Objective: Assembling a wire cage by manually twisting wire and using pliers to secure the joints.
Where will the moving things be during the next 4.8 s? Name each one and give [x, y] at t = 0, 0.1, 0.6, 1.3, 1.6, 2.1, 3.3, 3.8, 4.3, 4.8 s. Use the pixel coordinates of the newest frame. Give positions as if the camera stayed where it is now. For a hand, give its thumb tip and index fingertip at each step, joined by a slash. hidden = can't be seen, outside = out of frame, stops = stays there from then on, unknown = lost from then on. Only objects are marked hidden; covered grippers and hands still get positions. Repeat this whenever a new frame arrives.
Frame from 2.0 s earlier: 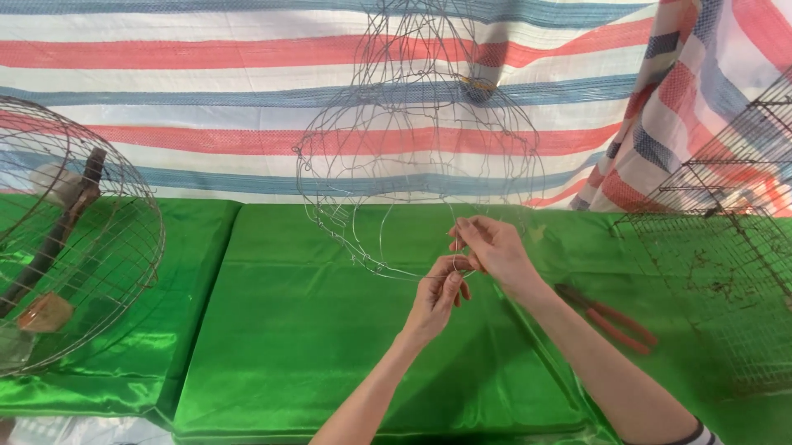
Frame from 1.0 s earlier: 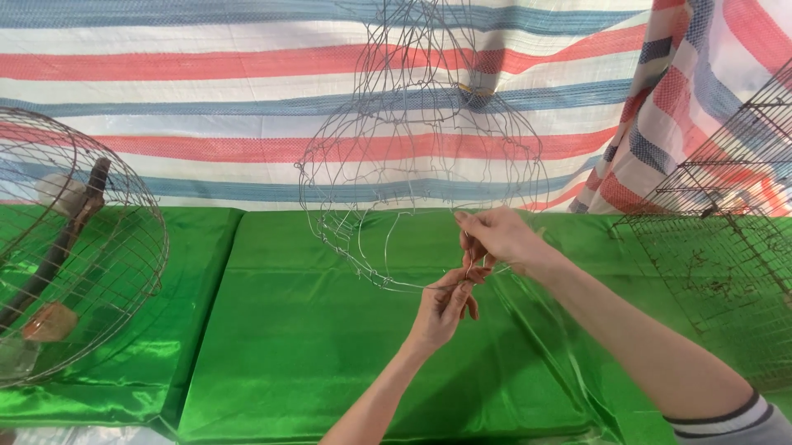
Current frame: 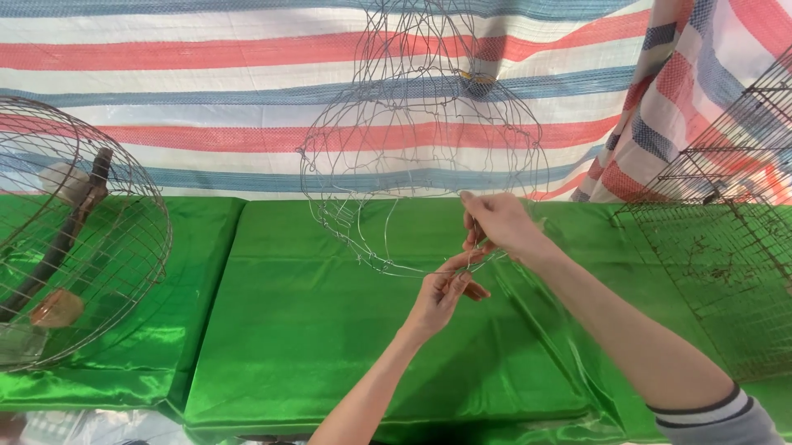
left hand: [469, 273]/[481, 252] [467, 273]/[480, 258] [466, 273]/[479, 261] [455, 268]/[470, 268] [457, 275]/[470, 275] [452, 268]/[470, 262] [457, 262]/[474, 269] [460, 261]/[474, 255] [454, 261]/[468, 274] [450, 258]/[463, 236]
right hand: [463, 195]/[466, 230] [463, 198]/[467, 231] [482, 194]/[467, 211] [463, 225]/[434, 207] [458, 228]/[436, 210] [455, 213]/[433, 201] [478, 257]/[468, 238] [463, 236]/[456, 238] [460, 245]/[472, 238] [462, 261]/[451, 253]

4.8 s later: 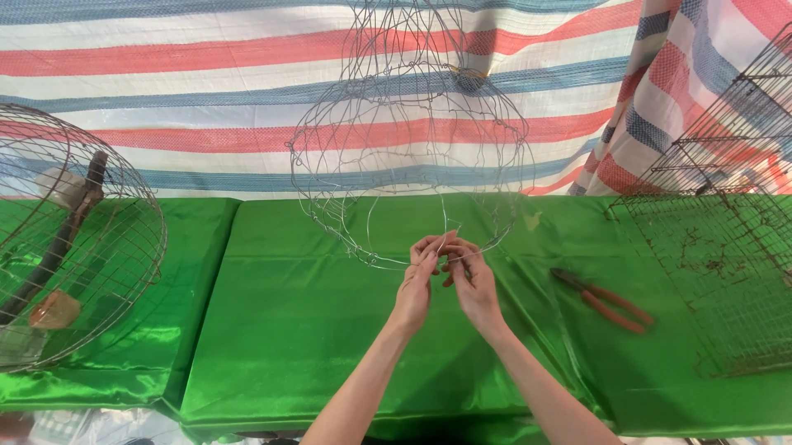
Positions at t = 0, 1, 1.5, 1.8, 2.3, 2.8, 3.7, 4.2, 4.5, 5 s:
left hand: [439, 255]/[452, 232] [446, 272]/[455, 268] [447, 272]/[457, 269] [448, 266]/[458, 267] [451, 262]/[460, 261] [447, 262]/[458, 261] [459, 267]/[470, 264] [454, 272]/[464, 266] [447, 271]/[459, 268] [434, 268]/[447, 273]
right hand: [452, 257]/[441, 250] [445, 280]/[450, 245] [456, 238]/[450, 211] [423, 185]/[442, 175] [457, 206]/[443, 211] [452, 201]/[437, 210] [455, 213]/[438, 208] [459, 235]/[442, 220] [462, 236]/[450, 217] [461, 191]/[441, 209]

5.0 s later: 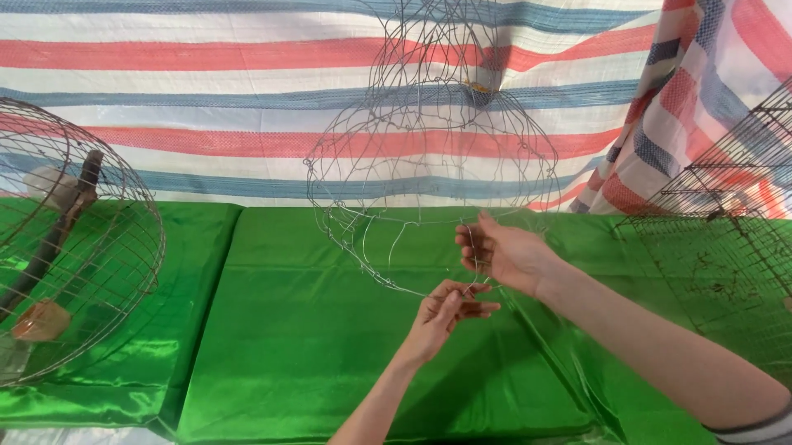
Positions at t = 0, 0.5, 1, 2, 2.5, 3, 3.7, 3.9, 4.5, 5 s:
left hand: [455, 289]/[468, 295] [455, 294]/[466, 299] [455, 293]/[468, 300] [455, 274]/[471, 269] [455, 277]/[467, 276] [452, 280]/[461, 278] [434, 291]/[457, 289] [449, 304]/[457, 292] [441, 303]/[458, 298] [446, 303]/[461, 301]
right hand: [485, 212]/[463, 229] [474, 208]/[464, 231] [474, 208]/[465, 228] [490, 268]/[470, 259] [464, 259]/[458, 254] [460, 256]/[448, 246] [466, 267]/[445, 264] [469, 301]/[460, 314] [467, 291]/[459, 289] [474, 292]/[456, 284]

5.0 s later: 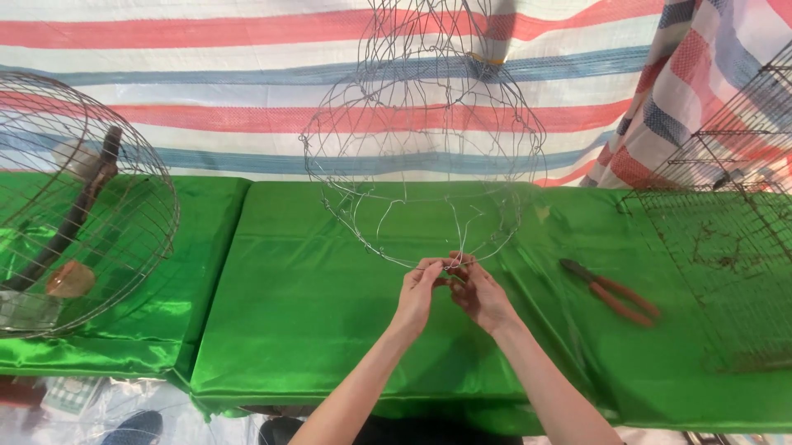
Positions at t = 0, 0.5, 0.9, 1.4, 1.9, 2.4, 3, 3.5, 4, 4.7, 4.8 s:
unfinished silver wire cage: [424, 136] [425, 134] [424, 130] [426, 153] [424, 158] [427, 148] [423, 147] [433, 147] stops
left hand: [440, 268]/[455, 265] [442, 259]/[455, 258] [443, 250]/[457, 248] [444, 295]/[456, 291] [436, 316]/[444, 322] [469, 264]/[485, 272] [474, 256]/[481, 265] [478, 247]/[492, 256] [471, 239]/[480, 249] [466, 252]/[486, 247] [462, 270]/[480, 256]
right hand: [468, 258]/[452, 251] [459, 258]/[455, 245] [460, 267]/[456, 262] [466, 319]/[473, 319] [493, 305]/[489, 300] [510, 294]/[505, 285] [518, 307]/[522, 300] [518, 325]/[505, 312] [504, 313]/[489, 302] [494, 310]/[476, 319] [494, 310]/[480, 323]

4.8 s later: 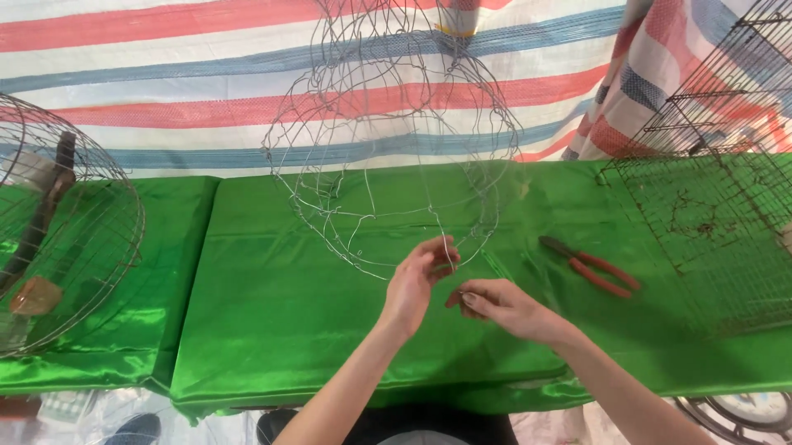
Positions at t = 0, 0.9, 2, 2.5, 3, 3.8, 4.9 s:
red-handled pliers: [588, 265] [588, 265] [588, 265] [582, 262] [558, 277] [512, 290] [490, 289]
left hand: [431, 255]/[449, 239] [438, 284]/[454, 280] [439, 290]/[453, 288] [443, 285]/[457, 277] [447, 290]/[459, 280] [464, 276]/[475, 267] [464, 271]/[477, 263]
right hand: [464, 294]/[451, 308] [431, 241]/[423, 245] [513, 260]/[504, 254] [583, 270]/[591, 268] [560, 289]/[561, 282] [525, 309]/[540, 287] [505, 307]/[528, 302]

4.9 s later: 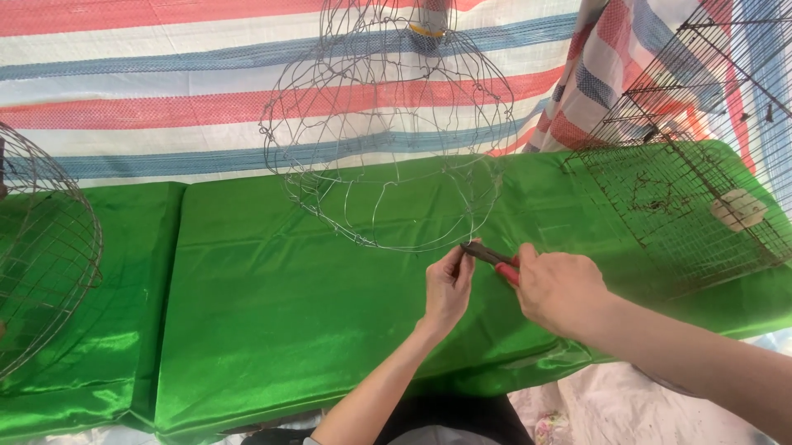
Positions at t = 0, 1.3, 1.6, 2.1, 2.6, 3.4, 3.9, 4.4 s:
red-handled pliers: [509, 268] [528, 283] [528, 294] [507, 320] [510, 314] [505, 313] [491, 311] [483, 310]
left hand: [471, 257]/[483, 248] [467, 283]/[476, 269] [465, 280]/[477, 267] [460, 280]/[470, 272] [459, 283]/[468, 276] [454, 285]/[461, 283] [449, 280]/[459, 275] [442, 282]/[456, 274]
right hand: [523, 284]/[540, 278] [531, 304]/[529, 286] [531, 316]/[526, 299] [502, 307]/[477, 326] [499, 298]/[474, 320] [486, 302]/[464, 326] [473, 303]/[460, 326] [467, 308]/[462, 328]

